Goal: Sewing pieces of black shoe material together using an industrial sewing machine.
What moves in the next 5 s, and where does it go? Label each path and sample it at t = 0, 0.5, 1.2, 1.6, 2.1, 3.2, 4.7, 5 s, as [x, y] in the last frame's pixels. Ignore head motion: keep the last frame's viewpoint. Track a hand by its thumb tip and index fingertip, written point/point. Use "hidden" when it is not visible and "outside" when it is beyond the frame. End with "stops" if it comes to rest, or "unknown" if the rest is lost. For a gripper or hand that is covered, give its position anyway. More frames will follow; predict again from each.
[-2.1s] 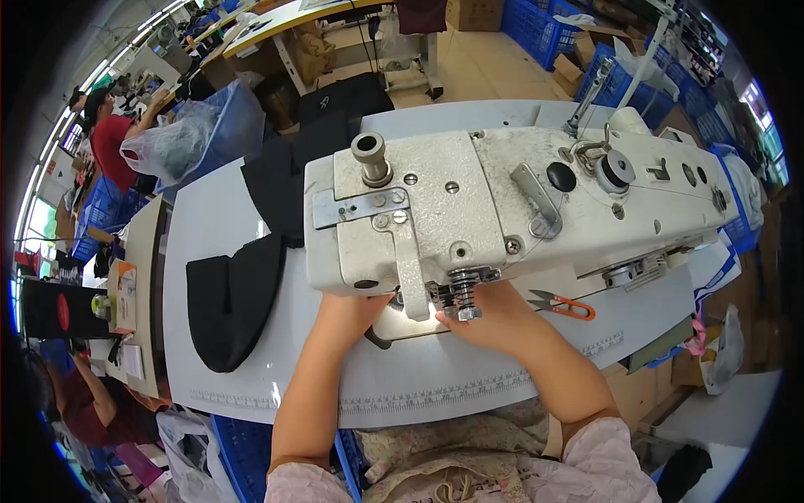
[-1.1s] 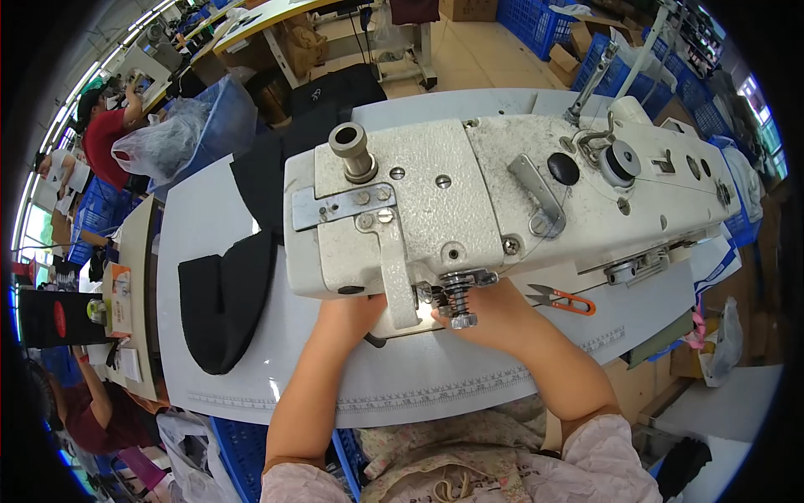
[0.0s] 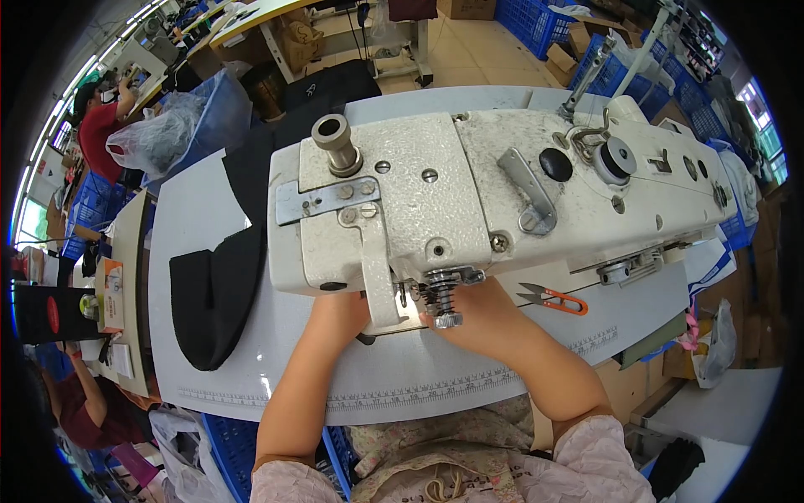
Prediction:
left hand: [368, 282]/[374, 279] [372, 282]/[373, 267] [374, 272]/[374, 256] [374, 273]/[374, 255] [374, 264]/[374, 247] [189, 300]/[169, 292] [369, 255]/[362, 232] [373, 294]/[368, 275]
right hand: [432, 317]/[443, 307] [431, 314]/[439, 307] [431, 311]/[440, 307] [430, 310]/[441, 306] [429, 310]/[438, 303] [434, 305]/[455, 299] [435, 288]/[445, 278] [434, 316]/[442, 305]

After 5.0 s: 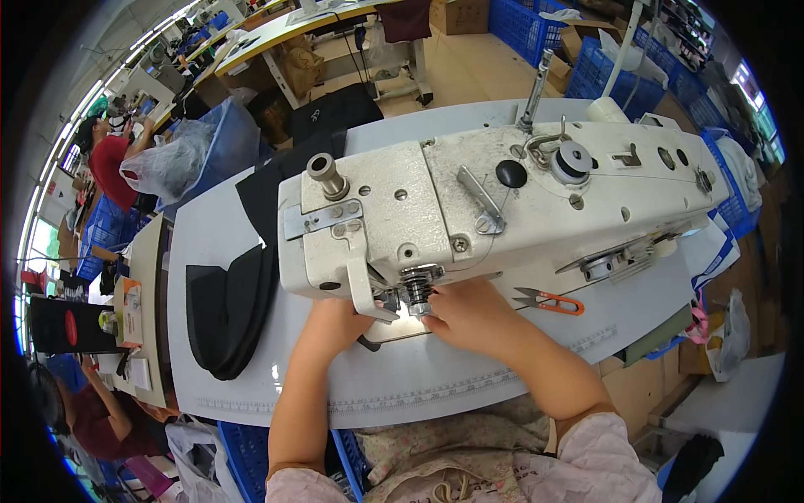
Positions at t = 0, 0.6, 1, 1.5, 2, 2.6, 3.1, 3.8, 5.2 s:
left hand: [377, 306]/[372, 288] [378, 299]/[374, 278] [378, 297]/[376, 280] [382, 299]/[380, 282] [390, 302]/[388, 282] [376, 294]/[378, 278] [381, 294]/[379, 277] [376, 291]/[377, 278] [245, 250]/[224, 242]

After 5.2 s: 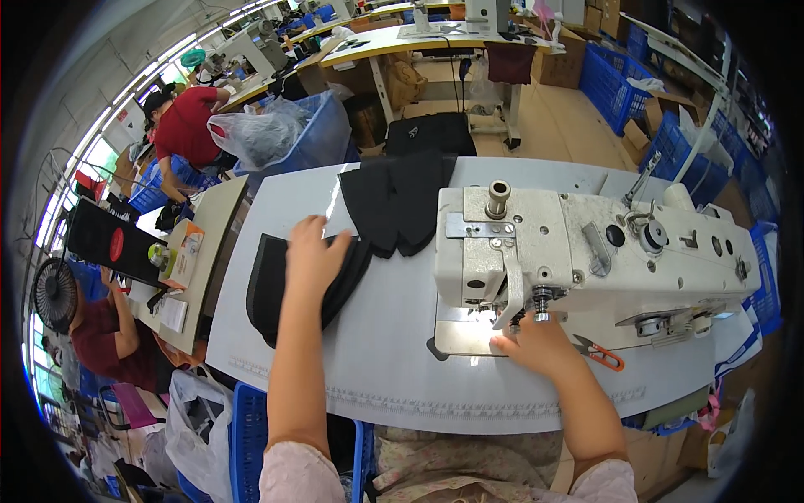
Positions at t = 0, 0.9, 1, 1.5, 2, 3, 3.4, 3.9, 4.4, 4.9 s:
black fabric shoe piece: [394, 202] [404, 160] [443, 157] [530, 185] hidden hidden hidden hidden hidden hidden
left hand: [341, 236]/[319, 222] [404, 212]/[397, 205] [444, 226]/[450, 210] [472, 243]/[474, 226] [451, 292]/[456, 275] [451, 316]/[455, 294] [453, 316]/[457, 293] [447, 306]/[453, 301] [452, 313]/[456, 304] [451, 305]/[455, 300]
right hand: [501, 343]/[519, 341] [492, 342]/[510, 328] [497, 339]/[507, 311] [497, 331]/[507, 303] [496, 350]/[506, 339] stops

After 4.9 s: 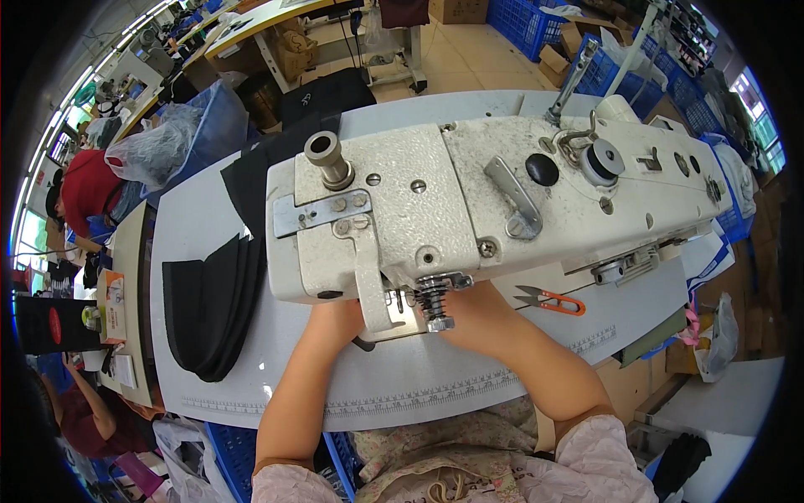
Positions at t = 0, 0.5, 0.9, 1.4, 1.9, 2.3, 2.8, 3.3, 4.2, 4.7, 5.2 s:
black fabric shoe piece: hidden hidden hidden hidden hidden [138, 273] [188, 312] stops
black fabric shoe piece: [255, 179] [255, 179] [255, 179] [255, 179] [255, 179] [255, 179] [255, 179] [269, 185] [333, 125] [344, 123] [318, 127]
left hand: [368, 282]/[372, 275] [373, 290]/[373, 273] [373, 288]/[373, 272] [375, 284]/[375, 268] [349, 261]/[343, 239] [156, 329]/[144, 321] [222, 245]/[201, 234] [268, 214]/[242, 217] [344, 182]/[342, 174] [377, 209]/[369, 191] [363, 251]/[357, 222]
right hand: [433, 309]/[442, 312] [433, 309]/[442, 311] [434, 311]/[442, 311] [431, 308]/[441, 309] [429, 312]/[437, 309] [439, 314]/[448, 308] [430, 316]/[440, 303] [428, 313]/[447, 308] [424, 310]/[431, 279] stops

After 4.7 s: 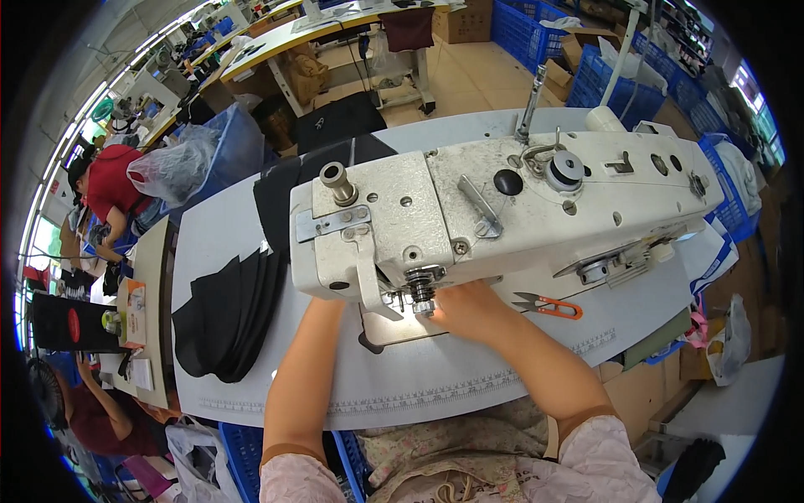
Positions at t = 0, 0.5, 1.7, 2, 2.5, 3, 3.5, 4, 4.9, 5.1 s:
black fabric shoe piece: [352, 150] [330, 154] hidden hidden hidden hidden hidden hidden hidden hidden
left hand: [384, 225]/[377, 209] [372, 264]/[367, 238] [378, 297]/[377, 278] [379, 292]/[379, 274] [388, 295]/[388, 273] [389, 305]/[385, 278] [385, 302]/[384, 284] [388, 301]/[382, 274] [383, 297]/[381, 277] [384, 295]/[384, 277]
right hand: [427, 316]/[436, 296] [429, 308]/[438, 291] [438, 328]/[443, 317] [437, 328]/[442, 319] [435, 332]/[443, 324] [434, 328]/[437, 320] [437, 326]/[440, 318] stops

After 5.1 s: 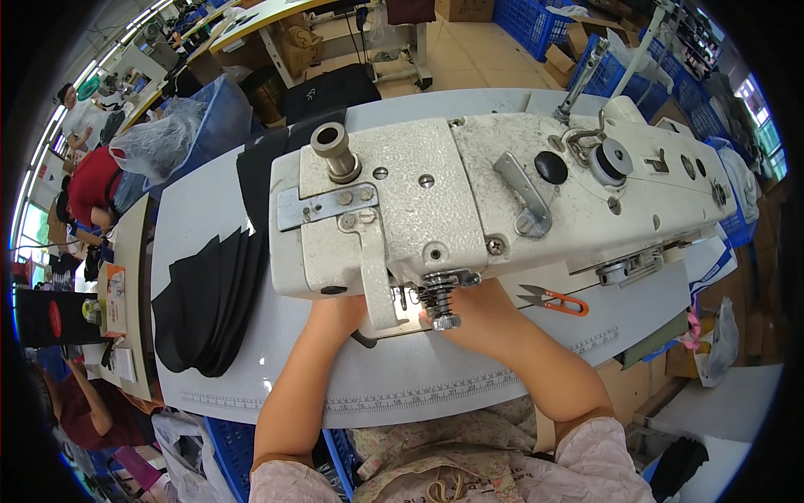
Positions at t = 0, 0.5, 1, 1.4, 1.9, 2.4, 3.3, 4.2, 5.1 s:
black fabric shoe piece: [258, 170] [258, 170] [258, 170] [258, 170] [279, 178] [279, 174] [293, 136] hidden hidden
left hand: [377, 281]/[377, 260] [350, 263]/[350, 240] [162, 334]/[164, 340] [231, 226]/[215, 219] [274, 206]/[254, 206] [275, 205]/[249, 201] [286, 166]/[278, 166] [354, 241]/[345, 218] [380, 296]/[368, 267]
right hand: [434, 315]/[444, 307] [423, 321]/[444, 296] [424, 319]/[448, 295] [436, 311]/[457, 302] [425, 316]/[451, 296] [426, 314]/[448, 298] [423, 312]/[444, 297] [436, 295]/[441, 275] [435, 317]/[442, 308]

